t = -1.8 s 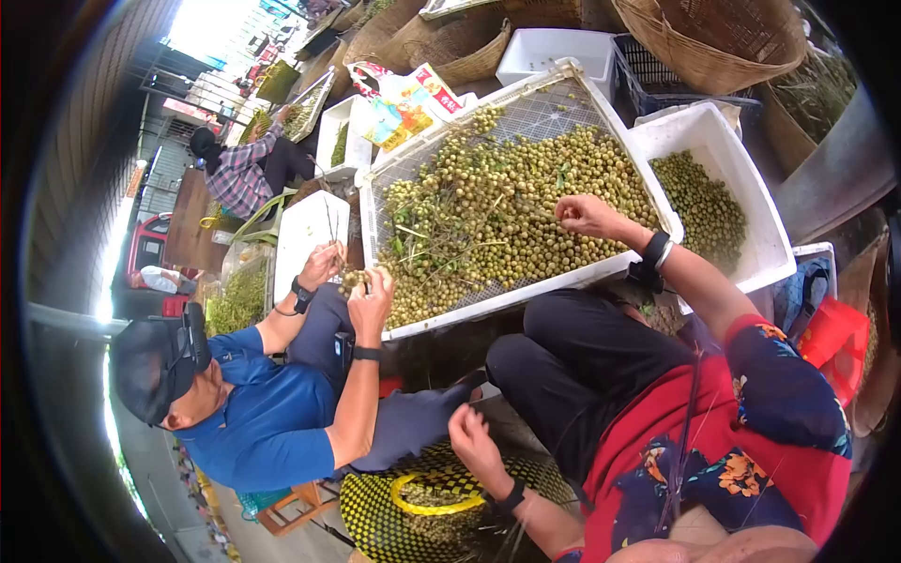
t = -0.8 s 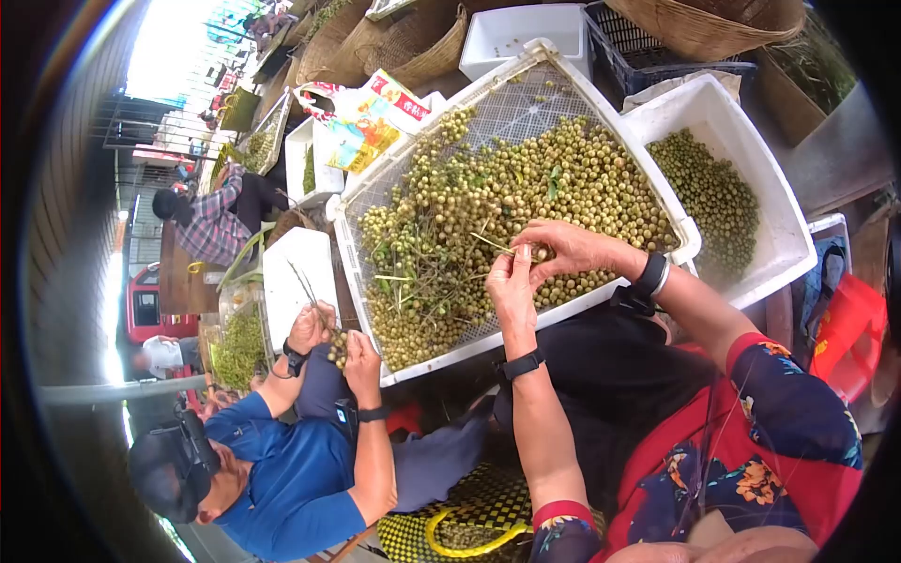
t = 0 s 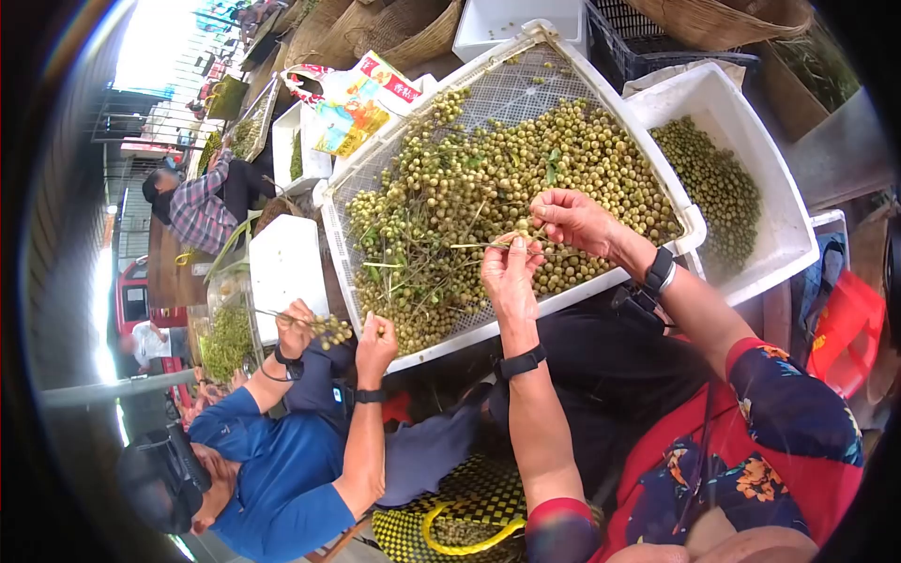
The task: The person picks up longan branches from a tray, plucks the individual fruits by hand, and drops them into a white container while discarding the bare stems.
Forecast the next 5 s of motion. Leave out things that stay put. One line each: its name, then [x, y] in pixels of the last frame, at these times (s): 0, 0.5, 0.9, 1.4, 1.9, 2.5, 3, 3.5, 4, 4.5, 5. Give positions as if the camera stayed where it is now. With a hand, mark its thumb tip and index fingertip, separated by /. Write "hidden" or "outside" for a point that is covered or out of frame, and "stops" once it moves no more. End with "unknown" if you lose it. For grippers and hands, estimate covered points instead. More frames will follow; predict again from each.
longan branch with pale green stem: [498, 243] [490, 244] [484, 248] [492, 227] [501, 230] [485, 233] [530, 229] [471, 251] [487, 239] [484, 249] [463, 258]
left hand: [517, 238]/[517, 233] [511, 239]/[510, 235] [492, 238]/[495, 238] [524, 230]/[523, 229] [513, 232]/[515, 231] [494, 232]/[494, 232] [541, 232]/[523, 225] [484, 240]/[492, 236] [509, 233]/[513, 231] [496, 236]/[500, 236] [471, 245]/[476, 244]
right hand: [540, 207]/[538, 210] [534, 215]/[521, 201] [530, 222]/[533, 221] [496, 222]/[497, 223] [526, 239]/[521, 241] [558, 266]/[545, 244] [543, 216]/[535, 217] [550, 190]/[542, 200] [526, 244]/[511, 227] [537, 227]/[534, 236] [551, 209]/[535, 206]

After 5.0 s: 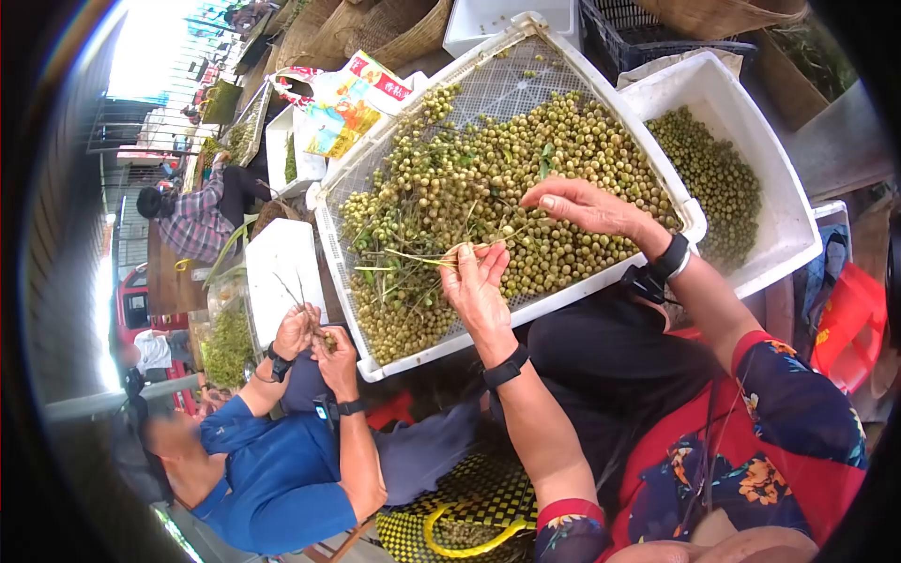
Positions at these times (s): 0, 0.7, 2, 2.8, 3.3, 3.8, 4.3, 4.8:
thin longan twig: hidden hidden [503, 207] [502, 289] [475, 394] hidden hidden hidden
thin longan sprig: hidden hidden hidden hidden hidden [493, 229] [519, 237] [519, 239]
left hand: [461, 247]/[466, 245] [463, 248]/[466, 246] [520, 478]/[499, 479] [465, 285]/[482, 273] [421, 428]/[430, 402] [476, 451]/[477, 441] [522, 240]/[516, 232] [514, 234]/[525, 234]
right hand: [543, 207]/[527, 204] [521, 235]/[524, 242] [524, 240]/[519, 242] [529, 264]/[516, 257] [559, 234]/[553, 238] [500, 227]/[503, 224] [538, 248]/[539, 243] [533, 252]/[525, 232]

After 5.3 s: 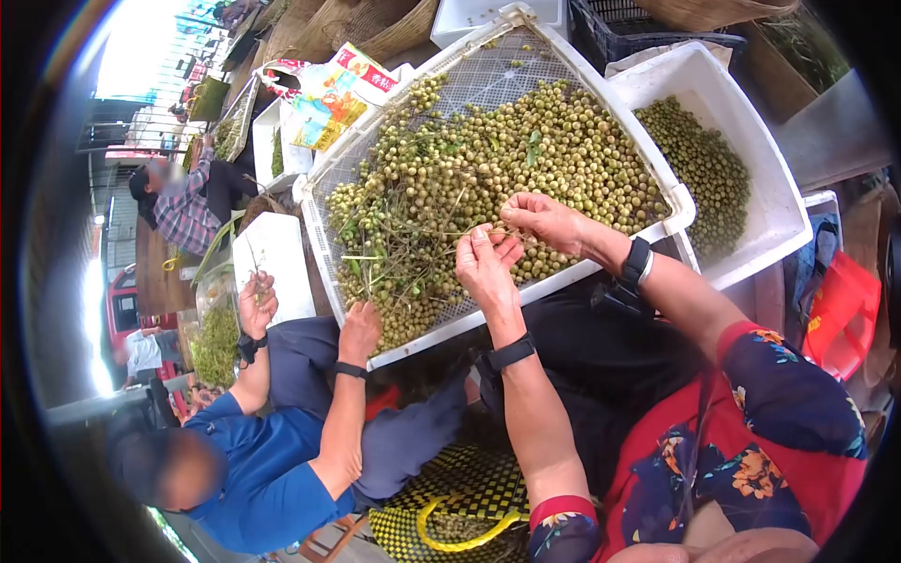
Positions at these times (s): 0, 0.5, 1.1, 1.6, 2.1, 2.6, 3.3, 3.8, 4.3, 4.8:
thin longan sprig: [493, 234] [460, 239] [451, 437] hidden hidden hidden hidden hidden hidden hidden
longan sprig with green leaves: [534, 148] [534, 148] [529, 152] [538, 146] [532, 239] [506, 235] [528, 239] [451, 372] hidden hidden
small longan twig: hidden hidden hidden hidden hidden hidden hidden hidden [534, 178] [506, 221]
left hand: [476, 228]/[488, 227] [445, 236]/[457, 234] [457, 442]/[461, 436] [446, 420]/[447, 408] [510, 228]/[524, 225] [475, 234]/[491, 227] [498, 230]/[510, 225] [396, 383]/[409, 373] [459, 440]/[465, 431] [509, 222]/[502, 211]
right hand: [502, 214]/[506, 219] [514, 209]/[504, 222] [517, 128]/[522, 124] [519, 126]/[519, 135] [539, 217]/[526, 217] [575, 238]/[560, 234] [537, 228]/[530, 228] [587, 181]/[573, 174] [534, 175]/[535, 172] [513, 216]/[515, 215]

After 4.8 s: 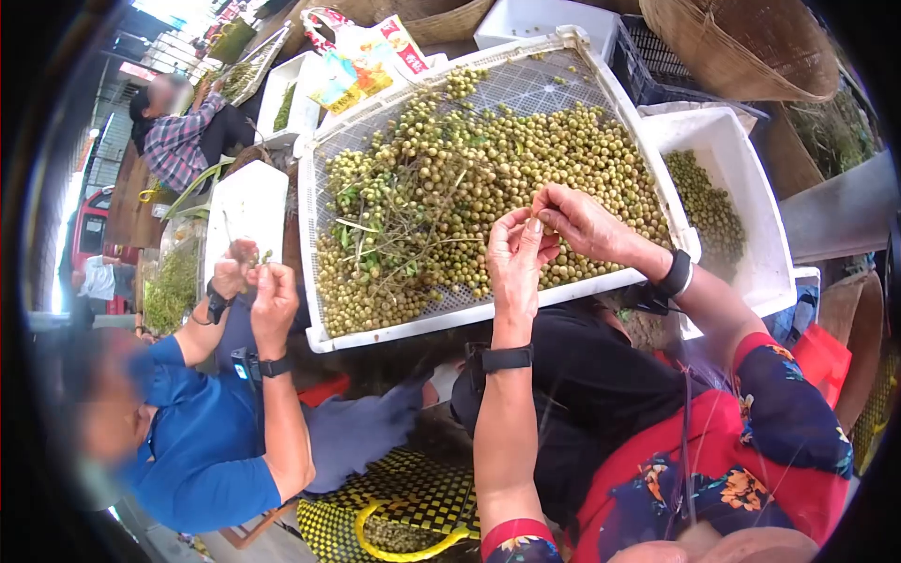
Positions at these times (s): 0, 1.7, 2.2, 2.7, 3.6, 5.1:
left hand: [538, 220]/[528, 209] [512, 227]/[519, 233] [487, 246]/[498, 250] [474, 289]/[477, 288] [489, 260]/[493, 257] [510, 257]/[508, 254]
right hand: [544, 214]/[545, 214] [607, 181]/[601, 170] [618, 199]/[611, 185] [607, 261]/[582, 254] [584, 163]/[561, 143] [469, 158]/[469, 151]

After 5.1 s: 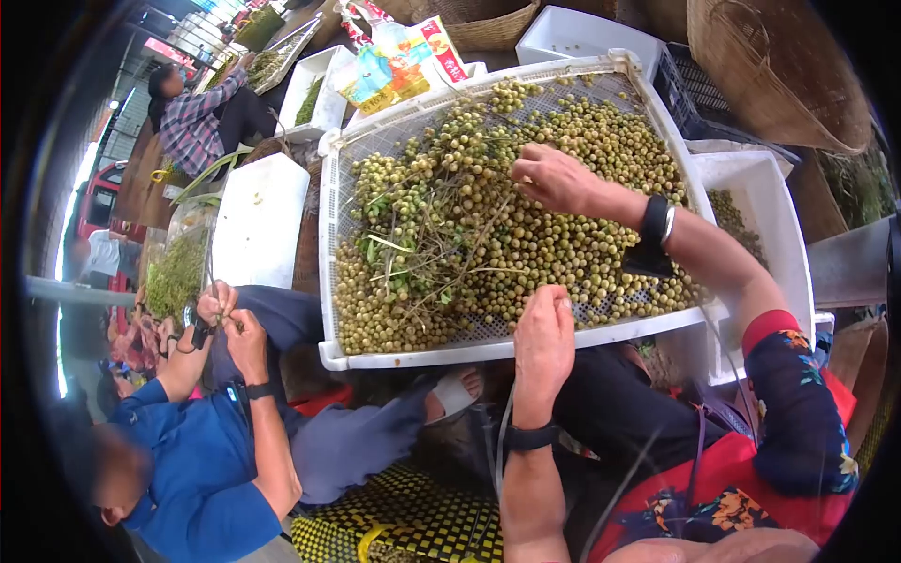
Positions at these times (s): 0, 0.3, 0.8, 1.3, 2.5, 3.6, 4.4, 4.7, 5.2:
longan branch with green fruit cluster: hidden [498, 126] [478, 128] [587, 233] [549, 284] [572, 288] [627, 382] [609, 475] [684, 429]
left hand: [563, 298]/[559, 294] [560, 311]/[557, 305] [563, 309]/[557, 303] [561, 291]/[556, 292] [513, 267]/[525, 263] [557, 290]/[552, 286] [610, 358]/[607, 360] [584, 459]/[595, 439] [656, 410]/[663, 396]
right hand: [522, 182]/[523, 174] [481, 148]/[511, 104] [480, 119]/[481, 119] [627, 250]/[606, 229] [575, 263]/[584, 259] [600, 277]/[601, 274] [647, 335]/[624, 321] [649, 444]/[630, 442] [723, 390]/[704, 386]

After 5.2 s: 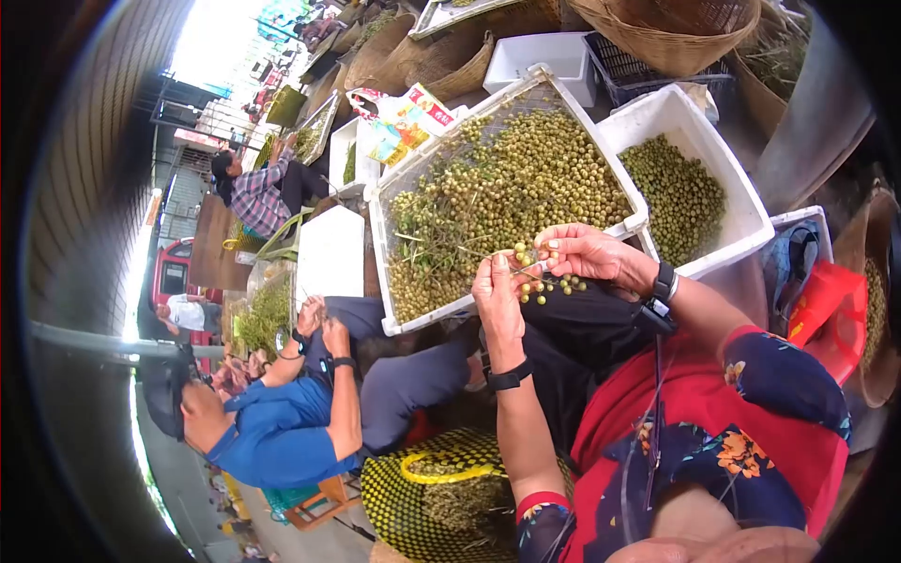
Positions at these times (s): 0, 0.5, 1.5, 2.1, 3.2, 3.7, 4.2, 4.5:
longan branch with green fruit cluster: [539, 273] [536, 250] [523, 218] [512, 211] [488, 205] [486, 204] [484, 208] [508, 216]
left hand: [497, 255]/[512, 253] [499, 230]/[509, 228] [501, 205]/[512, 206] [478, 207]/[491, 198] [452, 205]/[465, 196] [455, 203]/[468, 199] [453, 205]/[466, 207] [472, 198]/[483, 209]
right hand: [554, 242]/[540, 243] [565, 196]/[553, 198] [555, 178]/[549, 183] [525, 216]/[529, 229] [534, 213]/[527, 201] [526, 203]/[521, 206] [538, 199]/[533, 212] [520, 192]/[512, 207]

